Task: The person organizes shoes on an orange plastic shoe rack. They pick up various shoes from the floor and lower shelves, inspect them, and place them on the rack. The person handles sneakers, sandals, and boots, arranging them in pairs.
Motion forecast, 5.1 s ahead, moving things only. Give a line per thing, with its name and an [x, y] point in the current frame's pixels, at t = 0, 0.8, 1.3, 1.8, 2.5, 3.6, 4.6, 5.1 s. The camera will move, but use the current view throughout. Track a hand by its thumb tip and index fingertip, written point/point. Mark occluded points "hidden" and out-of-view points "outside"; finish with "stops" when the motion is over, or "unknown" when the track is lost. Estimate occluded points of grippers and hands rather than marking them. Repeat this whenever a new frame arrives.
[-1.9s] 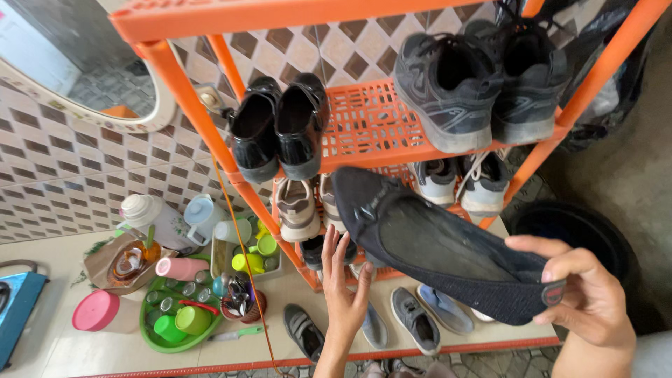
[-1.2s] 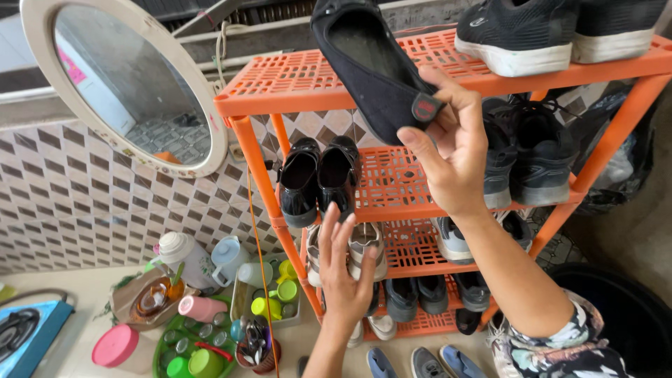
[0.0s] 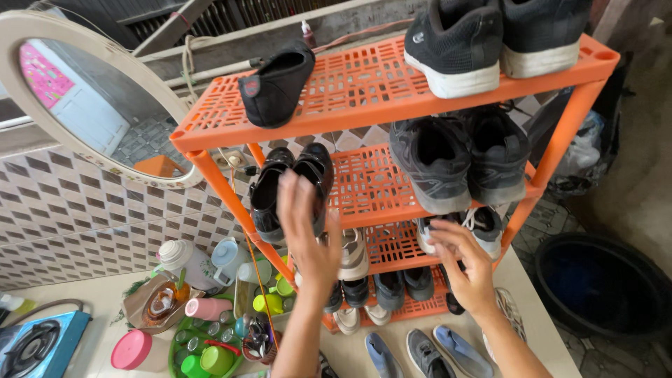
black ballet flat: [455, 303] [455, 303] [455, 303] [467, 294] [484, 280] [497, 293] [469, 295] [462, 287]
left hand: [331, 210]/[305, 183] [395, 343]/[393, 323] [399, 366]/[396, 346] [423, 347]/[420, 329] [421, 315]/[425, 317] [473, 336]/[465, 308] [430, 310]/[446, 303] [421, 311]/[441, 307]
right hand: [439, 247]/[434, 235] [448, 337]/[443, 331] [456, 364]/[453, 358] [452, 302]/[456, 280] [447, 364]/[454, 356] [487, 293]/[499, 285] [454, 332]/[443, 310] [450, 337]/[441, 310]

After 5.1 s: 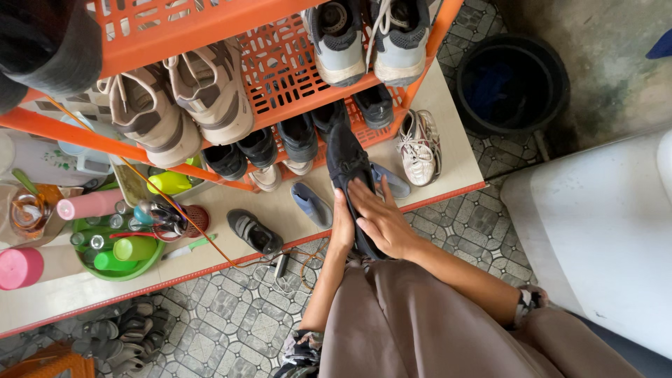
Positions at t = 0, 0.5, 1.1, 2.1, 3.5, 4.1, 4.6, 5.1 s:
black ballet flat: [354, 184] [349, 188] [335, 191] [311, 174] [320, 165] [309, 155] [318, 158] [337, 147]
left hand: [337, 191]/[359, 179] [335, 191]/[353, 179] [325, 195]/[342, 189] [299, 181]/[321, 170] [315, 188]/[316, 167] [311, 186]/[322, 164] [317, 187]/[329, 171] [345, 184]/[298, 133]
right hand: [361, 219]/[353, 190] [337, 208]/[339, 178] [320, 197]/[326, 181] [307, 210]/[306, 173] [333, 181]/[329, 177] [328, 221]/[319, 168] [320, 205]/[311, 154] [339, 218]/[322, 192]

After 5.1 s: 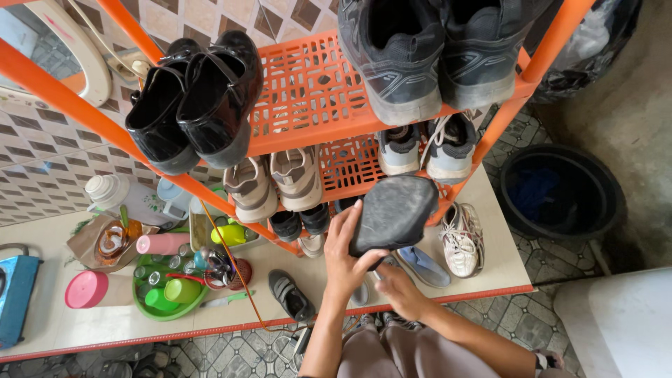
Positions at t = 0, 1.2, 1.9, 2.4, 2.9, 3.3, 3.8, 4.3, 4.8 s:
black ballet flat: [391, 218] [362, 207] outside outside hidden hidden hidden hidden hidden
white sneaker with maroon stripes: [459, 244] [459, 244] [459, 244] [459, 244] [459, 244] [459, 244] [459, 244] [462, 219] [471, 248]
left hand: [394, 253]/[359, 202] [342, 220]/[364, 205] [346, 223]/[336, 194] [308, 185]/[293, 154] [315, 189]/[304, 158] [349, 226]/[347, 208] [382, 262]/[382, 248] [411, 269]/[411, 257] [424, 248]/[422, 235]
right hand: [381, 284]/[366, 255] [376, 287]/[403, 252] [391, 111]/[472, 36] outside [312, 44]/outside [431, 196]/[434, 180] [446, 261]/[446, 251] [460, 235]/[482, 235] [487, 283]/[488, 278]

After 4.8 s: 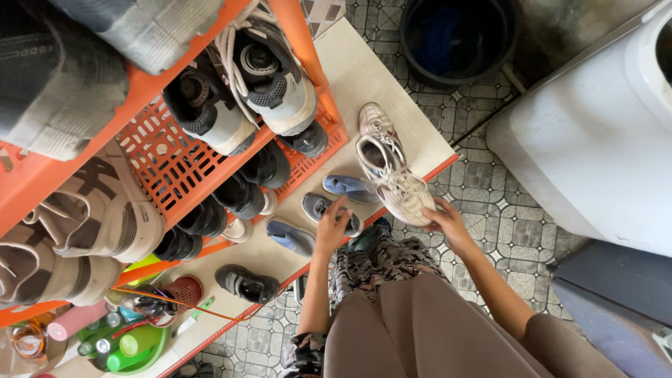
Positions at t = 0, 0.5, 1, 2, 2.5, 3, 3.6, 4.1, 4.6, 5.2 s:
white sneaker with maroon stripes: [397, 183] [377, 237] [268, 336] outside [348, 243] [358, 233] [358, 230] [347, 219] [331, 209] [311, 221]
left hand: [350, 210]/[343, 195] [333, 207]/[349, 207] [333, 252]/[356, 239] [322, 281]/[290, 232] [386, 225]/[333, 200] [376, 212]/[335, 187] [364, 220]/[356, 194] [338, 212]/[351, 198] [366, 215]/[336, 196] [329, 227]/[328, 217]
right hand: [425, 211]/[427, 200] [434, 187]/[423, 179] [366, 198]/[369, 178] [341, 258]/[341, 239] [388, 213]/[381, 202] [400, 201]/[386, 180] [366, 206]/[353, 179] [386, 220]/[379, 203] [379, 208]/[371, 180] [352, 224]/[350, 196]

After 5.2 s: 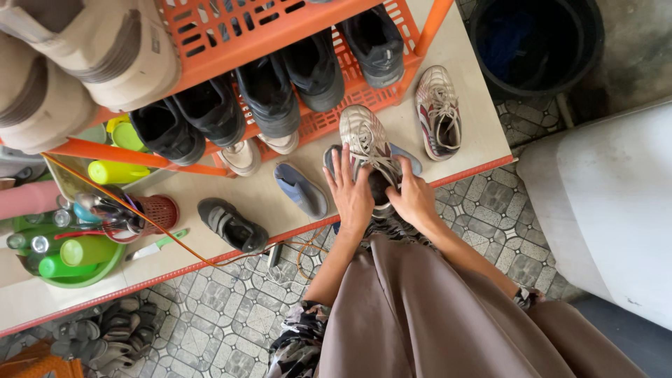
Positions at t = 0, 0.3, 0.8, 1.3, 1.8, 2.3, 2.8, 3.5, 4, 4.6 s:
white sneaker with maroon stripes: [370, 155] [360, 162] [380, 112] [377, 99] [368, 91] stops
white sneaker with maroon stripes: [439, 112] [439, 112] [439, 112] [439, 112] [441, 112] [419, 159] [369, 181] [349, 162] [338, 131] [352, 112]
left hand: [363, 182]/[368, 169] [364, 184]/[366, 170] [385, 158]/[365, 120] [381, 126]/[366, 101] [349, 153]/[338, 133] [362, 183]/[357, 162] [346, 174]/[330, 143] [327, 177]/[308, 159] [331, 140]/[318, 128] [350, 92]/[337, 79]
right hand: [390, 187]/[398, 154] [388, 183]/[397, 150] [396, 111]/[402, 94] [382, 88]/[390, 77] [438, 154]/[452, 139] [427, 203]/[433, 201] [404, 227]/[415, 216] [372, 202]/[374, 173] [358, 131]/[370, 108] [383, 104]/[386, 105]

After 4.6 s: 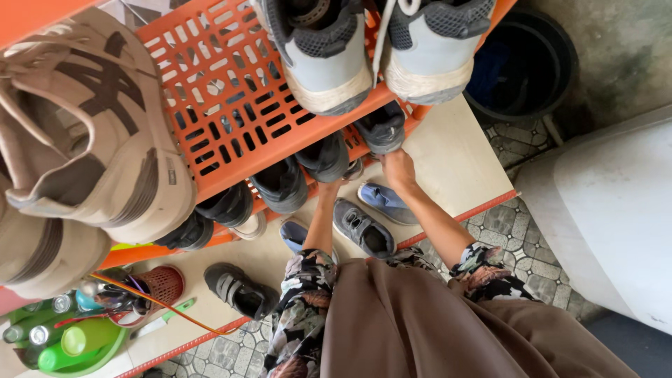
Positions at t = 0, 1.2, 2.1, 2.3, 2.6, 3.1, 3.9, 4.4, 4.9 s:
cream laceless canvas sneaker: [285, 208] [285, 208] [275, 213] [294, 213] [342, 249] [369, 248] [352, 255] [329, 267] [315, 277]
left hand: [348, 153]/[334, 139] [305, 231]/[298, 218] [270, 254]/[263, 245] [272, 263]/[266, 250] [284, 247]/[267, 224] [353, 266]/[337, 230] [355, 268]/[335, 252] [326, 272]/[319, 255] [310, 279]/[311, 267]
right hand: [380, 156]/[383, 156] [342, 218]/[337, 208] [285, 194]/[292, 194] [328, 207]/[331, 206] [391, 226]/[384, 208] [397, 190]/[392, 160] [374, 242]/[373, 238] [349, 275]/[348, 270] [337, 289]/[329, 278]

